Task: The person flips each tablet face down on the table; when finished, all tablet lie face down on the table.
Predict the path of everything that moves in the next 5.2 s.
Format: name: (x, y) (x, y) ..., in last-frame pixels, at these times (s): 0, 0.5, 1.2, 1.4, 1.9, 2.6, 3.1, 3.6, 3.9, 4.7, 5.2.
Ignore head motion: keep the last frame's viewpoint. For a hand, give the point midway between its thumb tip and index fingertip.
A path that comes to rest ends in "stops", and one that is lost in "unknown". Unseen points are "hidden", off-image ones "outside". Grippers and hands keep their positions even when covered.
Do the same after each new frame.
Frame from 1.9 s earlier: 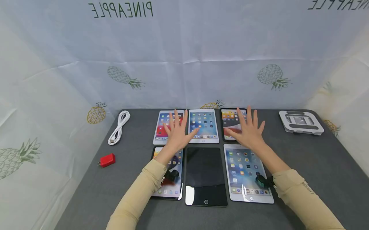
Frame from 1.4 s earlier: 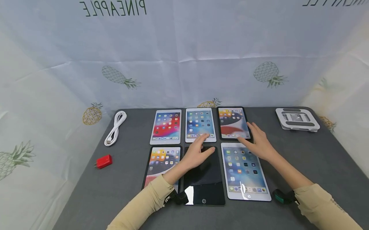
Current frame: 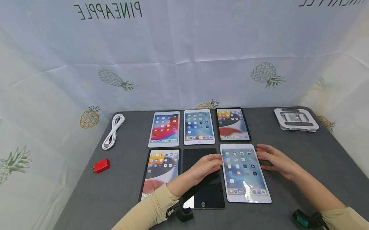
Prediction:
white tablet with gold back: (244, 172) (250, 171) (249, 168) (244, 167) (238, 166) (234, 165) (230, 165) (229, 167) (231, 168) (243, 172) (246, 175)
left hand: (224, 161) (228, 164) (232, 166) (232, 167) (234, 170) (242, 190) (234, 190) (231, 191) (231, 191) (237, 199) (238, 200)
right hand: (259, 150) (260, 148) (257, 140) (249, 138) (239, 137) (232, 137) (226, 136) (223, 138) (223, 139) (225, 148) (225, 152)

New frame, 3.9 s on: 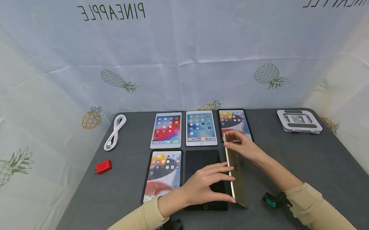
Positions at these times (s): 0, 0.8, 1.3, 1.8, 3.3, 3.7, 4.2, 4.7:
white tablet with gold back: (235, 170) (246, 174) (249, 177) stops
left hand: (234, 193) (241, 201) (241, 202) (242, 202) (228, 184) (197, 168) (187, 169) (185, 166)
right hand: (226, 140) (228, 149) (228, 153) (229, 155) (227, 152) (221, 156) stops

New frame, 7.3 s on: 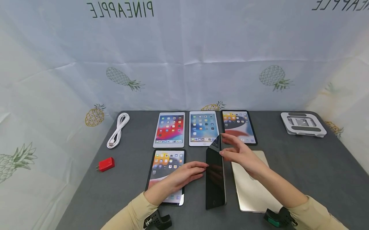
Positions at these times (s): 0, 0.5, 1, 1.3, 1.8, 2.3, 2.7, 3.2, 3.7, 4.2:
left hand: (205, 168) (205, 169) (206, 169) (216, 189) (217, 197) (215, 198) (212, 197) (210, 197) (206, 190) (202, 189)
right hand: (223, 144) (215, 142) (213, 142) (212, 142) (212, 142) (209, 139) (207, 140) (206, 140) (199, 142) (194, 147)

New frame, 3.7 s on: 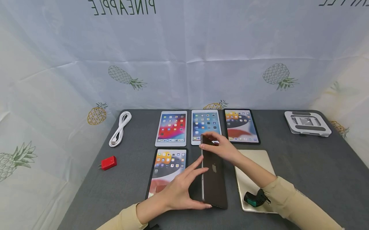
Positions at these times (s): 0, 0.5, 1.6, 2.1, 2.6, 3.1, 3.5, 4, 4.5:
left hand: (209, 190) (204, 189) (205, 196) (205, 196) (178, 164) (153, 162) stops
right hand: (201, 141) (196, 146) (196, 153) (197, 154) (190, 155) (189, 163) stops

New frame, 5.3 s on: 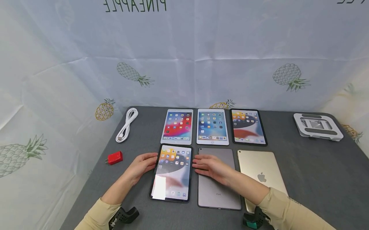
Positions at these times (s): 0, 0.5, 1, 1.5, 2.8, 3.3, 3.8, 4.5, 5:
black-bezel tablet with silver back: (172, 172) (171, 169) (176, 168) (181, 168) (185, 168) (188, 169) (186, 170) (175, 173) (174, 175)
left hand: (156, 158) (157, 152) (169, 148) (176, 148) (194, 198) (198, 198) (201, 199) (190, 203) (191, 203)
right hand: (196, 160) (193, 162) (187, 165) (183, 141) (184, 137) (189, 138) (195, 140) (193, 150) (193, 152)

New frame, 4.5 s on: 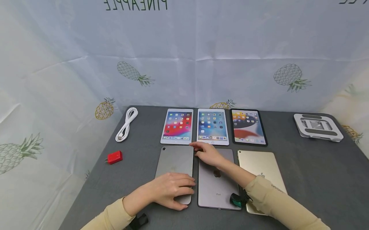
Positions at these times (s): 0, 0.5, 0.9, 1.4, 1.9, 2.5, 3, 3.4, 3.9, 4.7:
white tablet with red wallpaper: (178, 126) (178, 126) (178, 126) (178, 126) (178, 126) (177, 126) (177, 123) (179, 121) (184, 119) (190, 118)
left hand: (190, 203) (191, 203) (191, 192) (176, 136) (167, 133) (162, 129) (159, 124) (165, 121) (176, 120) (187, 120)
right hand: (193, 150) (193, 152) (191, 150) (190, 136) (190, 133) (191, 134) (190, 135) (189, 136) (190, 138) (190, 105)

